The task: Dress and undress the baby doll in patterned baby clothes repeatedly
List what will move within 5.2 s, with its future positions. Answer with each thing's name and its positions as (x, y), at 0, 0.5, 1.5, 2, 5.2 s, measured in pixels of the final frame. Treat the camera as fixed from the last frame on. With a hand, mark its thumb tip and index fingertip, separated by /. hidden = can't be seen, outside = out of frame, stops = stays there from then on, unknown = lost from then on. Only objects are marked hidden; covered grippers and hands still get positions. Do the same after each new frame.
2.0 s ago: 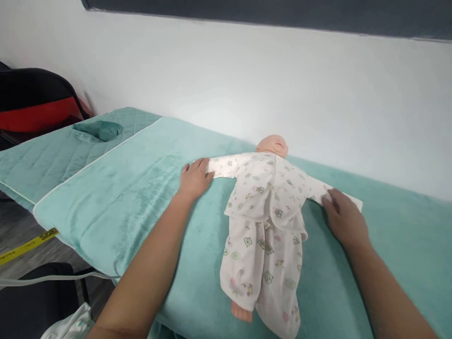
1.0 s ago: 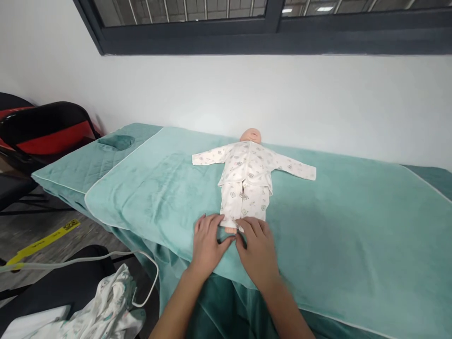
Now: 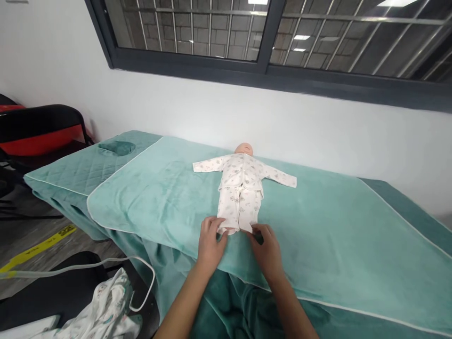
left hand: (223, 231)/(225, 223) (243, 232)/(246, 231) (226, 177)/(224, 176) (235, 175)/(232, 168) unknown
right hand: (249, 233)/(251, 230) (251, 240)/(248, 240) (259, 180)/(258, 181) (256, 179)/(256, 172) unknown

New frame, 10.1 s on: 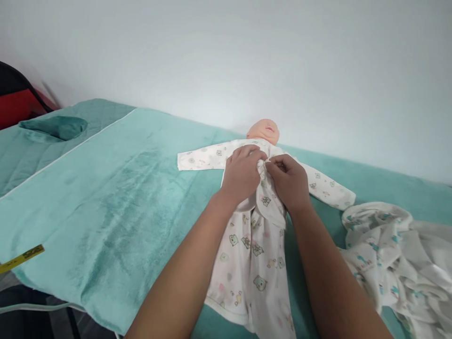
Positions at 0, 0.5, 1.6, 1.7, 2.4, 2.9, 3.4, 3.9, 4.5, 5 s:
baby doll: (259, 174) (259, 174) (259, 174) (259, 174) (259, 174) (259, 174) (259, 174) (259, 174) (259, 174) (272, 171)
white patterned baby shirt: (261, 184) (263, 177) (267, 182) (269, 182) (272, 178) (280, 177) (289, 190) (215, 176) (213, 175) (221, 176)
left hand: (251, 169)/(268, 162) (261, 176)/(264, 176) (267, 183)/(267, 184) (272, 191)/(265, 184) (260, 175)/(256, 173) (221, 150)/(220, 153) (184, 157)/(186, 148) (217, 149)/(220, 149) (214, 146)/(216, 147) (206, 146)/(212, 142)
right hand: (270, 165)/(271, 169) (255, 190)/(266, 193) (273, 180)/(273, 182) (276, 179)/(278, 180) (288, 176)/(297, 187) (295, 177)/(304, 187) (338, 210)/(346, 216) (228, 152)/(227, 147) (221, 157)/(220, 154) (236, 147)/(241, 142)

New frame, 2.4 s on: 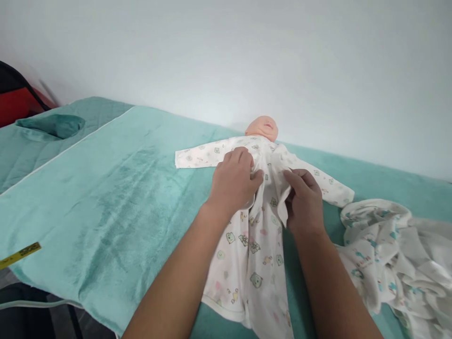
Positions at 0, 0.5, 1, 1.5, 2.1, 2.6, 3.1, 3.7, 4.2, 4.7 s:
baby doll: (258, 170) (258, 170) (258, 170) (258, 170) (258, 170) (270, 168) (263, 172) (259, 169) (254, 169) (242, 167)
white patterned baby shirt: (268, 175) (277, 173) (288, 187) (216, 175) (213, 175) (222, 175) (218, 178) (300, 188) (299, 197) (294, 192)
left hand: (257, 172)/(253, 171) (218, 147)/(217, 151) (181, 155)/(183, 146) (215, 146)/(218, 146) (212, 144)/(214, 145) (204, 144)/(210, 140) (206, 150)/(212, 143) (199, 154)/(207, 143) (296, 169)/(295, 164) (291, 157)/(294, 151)
right hand: (284, 173)/(294, 184) (292, 174)/(301, 184) (335, 207)/(343, 213) (226, 149)/(225, 144) (219, 155)/(218, 152) (234, 144)/(239, 139) (224, 148)/(223, 142) (314, 173)/(316, 164) (314, 170)/(314, 164) (324, 167)/(322, 165)

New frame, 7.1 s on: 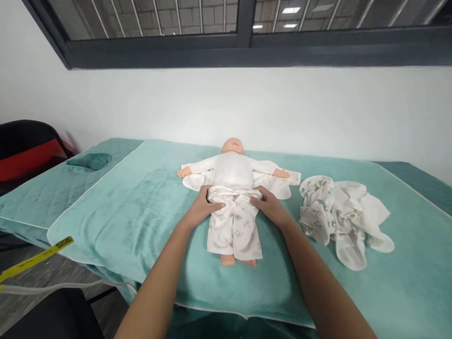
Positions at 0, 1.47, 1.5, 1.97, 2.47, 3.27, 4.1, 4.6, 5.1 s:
baby doll: (233, 175) (233, 175) (233, 175) (233, 175) (233, 175) (236, 177) (202, 159) (173, 159) (172, 158)
white patterned baby shirt: (261, 179) (261, 179) (261, 179) (261, 179) (261, 179) (261, 179) (261, 179) (261, 179) (229, 181)
white patterned baby pants: (234, 222) (240, 256) (240, 257) (221, 266) (190, 267) (200, 234) (194, 234) stops
left hand: (223, 204)/(216, 191) (240, 277)/(230, 241) (241, 277)/(231, 242) (187, 213)/(218, 220) (169, 181)/(166, 171) (192, 202)/(199, 198) (193, 158)/(194, 160) (155, 160)/(149, 155) (195, 207)/(205, 205)
right hand: (251, 199)/(252, 197) (248, 268)/(256, 256) (249, 265)/(257, 259) (242, 240)/(238, 231) (189, 176)/(198, 178) (242, 160)/(247, 158) unknown

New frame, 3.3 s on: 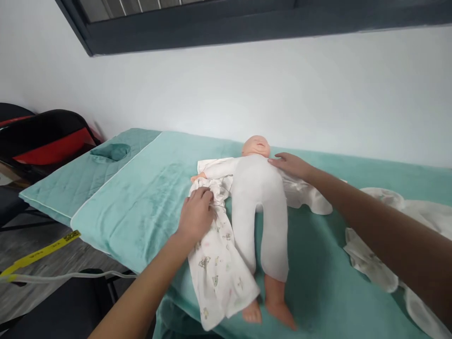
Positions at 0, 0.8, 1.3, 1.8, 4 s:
baby doll: (258, 179) (217, 159) (187, 154) stops
white patterned baby shirt: (293, 191) (293, 191) (293, 191) (251, 186) outside
white patterned baby pants: (215, 254) (207, 255) (207, 255) (204, 258) outside
left hand: (207, 209)/(215, 205) (211, 160)/(212, 160) (170, 156)/(164, 150) (210, 215)/(222, 214) outside

